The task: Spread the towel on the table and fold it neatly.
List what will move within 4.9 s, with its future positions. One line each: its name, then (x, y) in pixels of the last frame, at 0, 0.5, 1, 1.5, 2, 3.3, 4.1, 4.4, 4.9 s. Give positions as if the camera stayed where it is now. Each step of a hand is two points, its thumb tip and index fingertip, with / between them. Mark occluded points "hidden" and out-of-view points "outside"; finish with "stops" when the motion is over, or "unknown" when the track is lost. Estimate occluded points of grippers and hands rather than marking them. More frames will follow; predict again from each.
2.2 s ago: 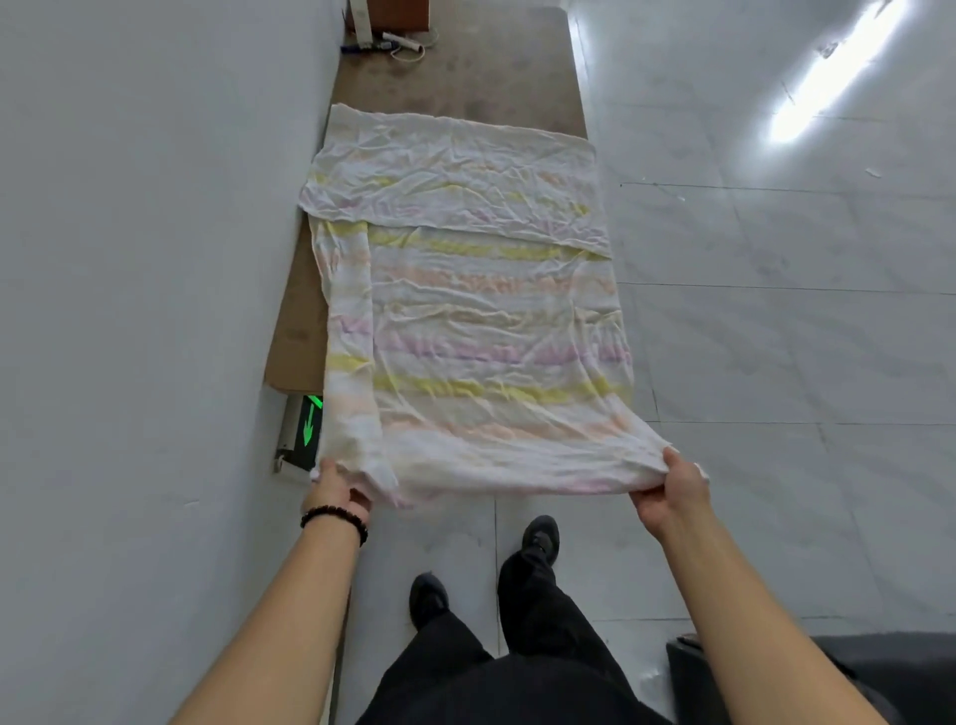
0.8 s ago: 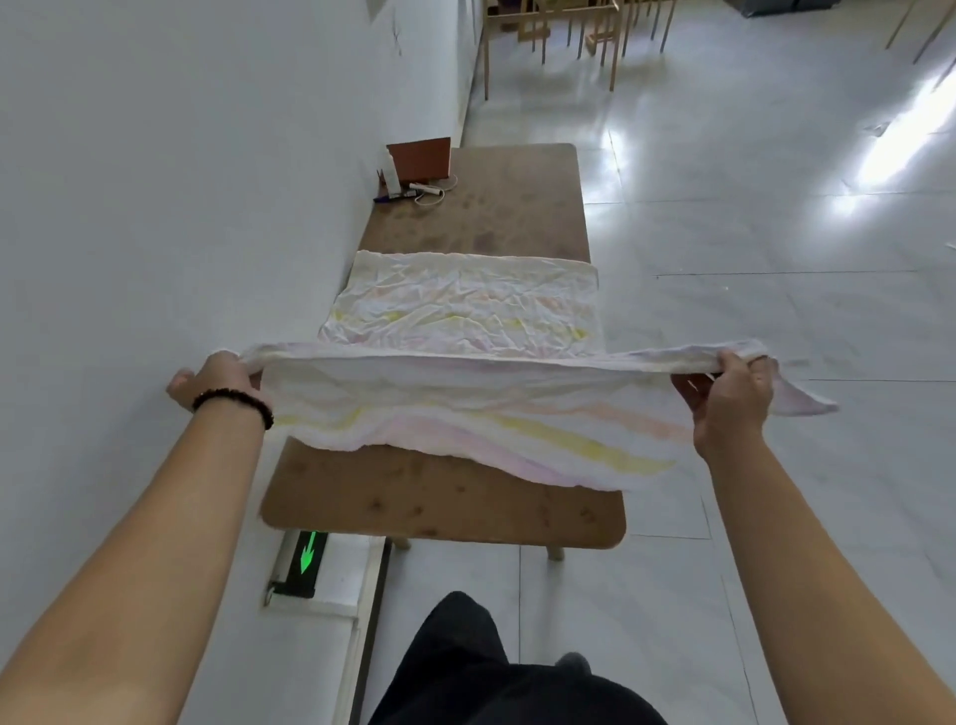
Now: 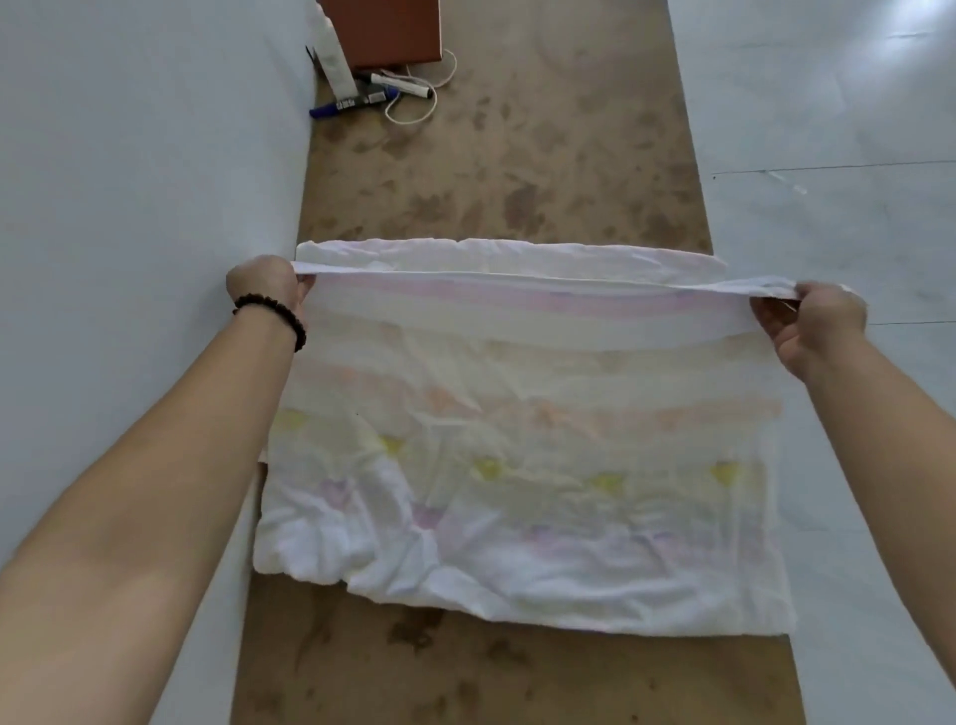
white towel with pastel stripes: (526, 441) (513, 419) (520, 439) (499, 437) (499, 437) (498, 448) (505, 400) (629, 419) (653, 426)
left hand: (283, 274)/(281, 263) (278, 433)/(273, 424) (227, 552)/(261, 561) (343, 531)/(287, 534) (428, 501)/(372, 461) (274, 567)/(282, 619) (240, 569)/(215, 585) (422, 616)/(394, 590) (730, 604)/(727, 583)
right hand: (795, 293)/(794, 289) (594, 401)/(618, 359) (516, 612)/(490, 592) (559, 600)/(546, 541) (629, 584)/(645, 508) (402, 336)/(403, 297) (301, 249)/(303, 230) (468, 212)/(437, 211) (716, 246)/(693, 261)

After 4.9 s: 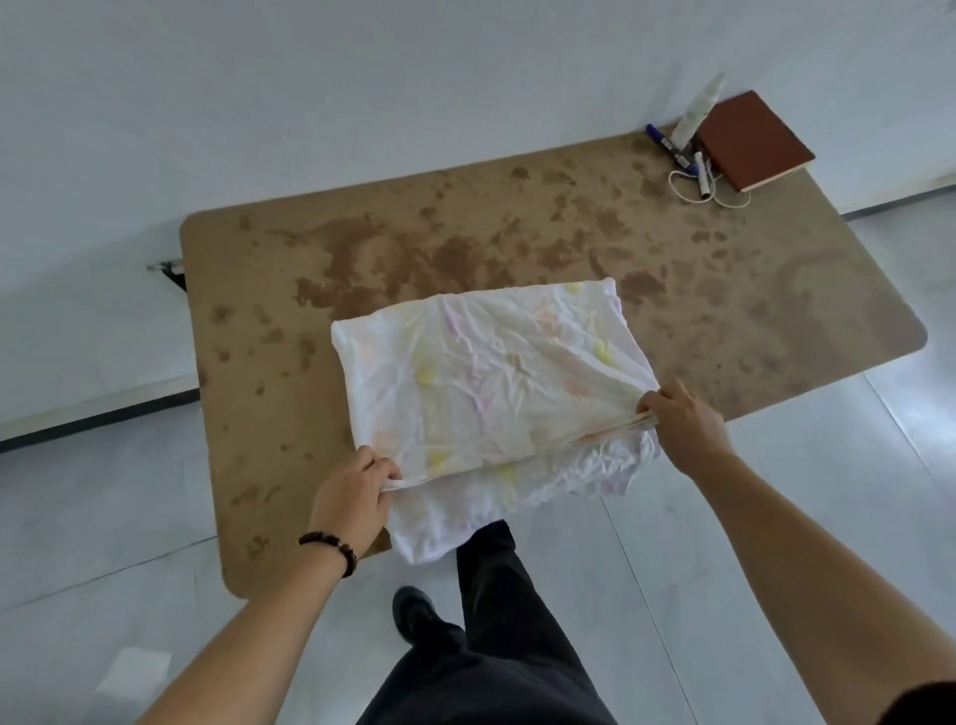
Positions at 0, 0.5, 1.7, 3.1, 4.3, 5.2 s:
white towel with pastel stripes: (496, 407) (499, 400) (475, 260) (473, 260) (473, 295) (476, 264)
left hand: (378, 494)/(393, 487) (414, 411)/(391, 418) (320, 150)/(306, 156) (390, 392)/(395, 377) (377, 419)/(374, 415) (351, 252)/(328, 274)
right hand: (667, 424)/(647, 412) (650, 373)/(616, 363) (560, 121)/(563, 111) (475, 439)/(465, 411) (616, 385)/(615, 391) (615, 252)/(606, 283)

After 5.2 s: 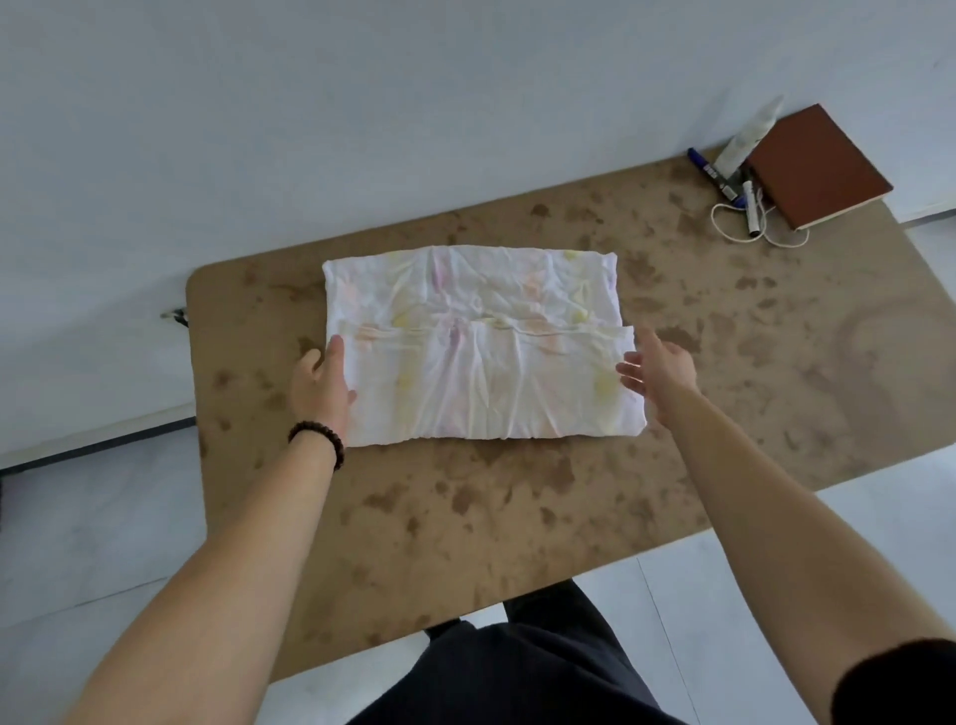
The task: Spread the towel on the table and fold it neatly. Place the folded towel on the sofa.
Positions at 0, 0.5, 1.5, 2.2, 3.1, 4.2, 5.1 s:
white towel with pastel stripes: (481, 344) (470, 343) (515, 405) (560, 400) (444, 364) (500, 427) (542, 465)
left hand: (344, 338)/(325, 351) (404, 390)/(363, 358) (513, 463)/(465, 510) (640, 505)/(638, 517) (310, 408)/(332, 402) (464, 417)/(431, 395) (483, 440)/(462, 459)
right hand: (641, 326)/(630, 354) (578, 361)/(613, 370) (630, 372)/(662, 344) (691, 376)/(682, 371) (429, 242)/(432, 256) (528, 381)/(537, 346) (531, 413)/(536, 387)

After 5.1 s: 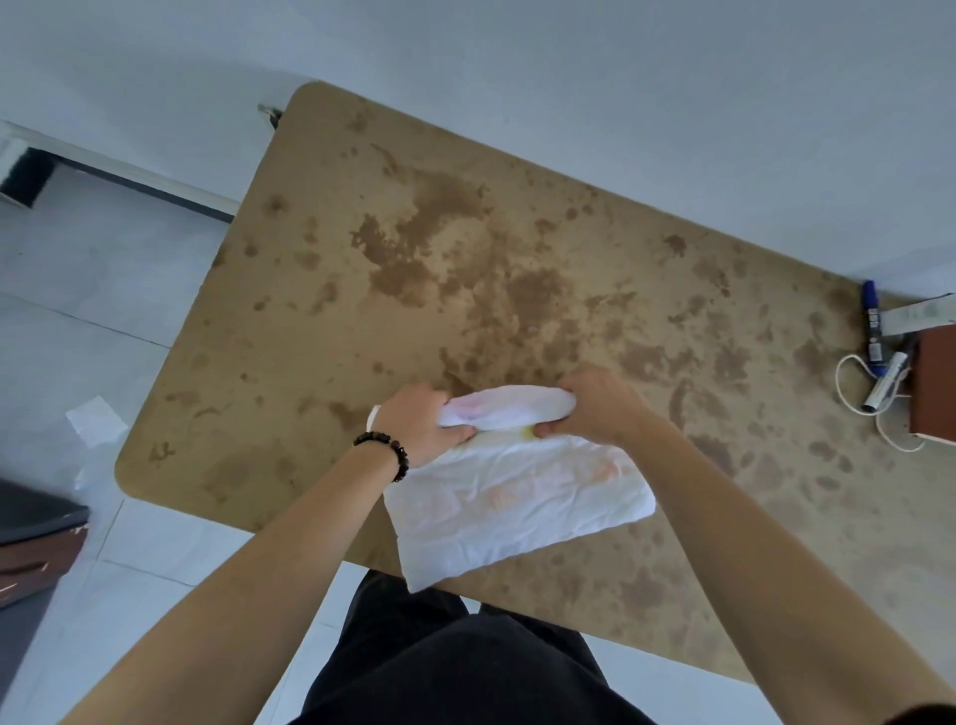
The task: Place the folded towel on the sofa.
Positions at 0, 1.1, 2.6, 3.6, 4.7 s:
white towel with pastel stripes: (511, 486) outside hidden hidden outside
right hand: (534, 432)/(555, 411) outside unknown

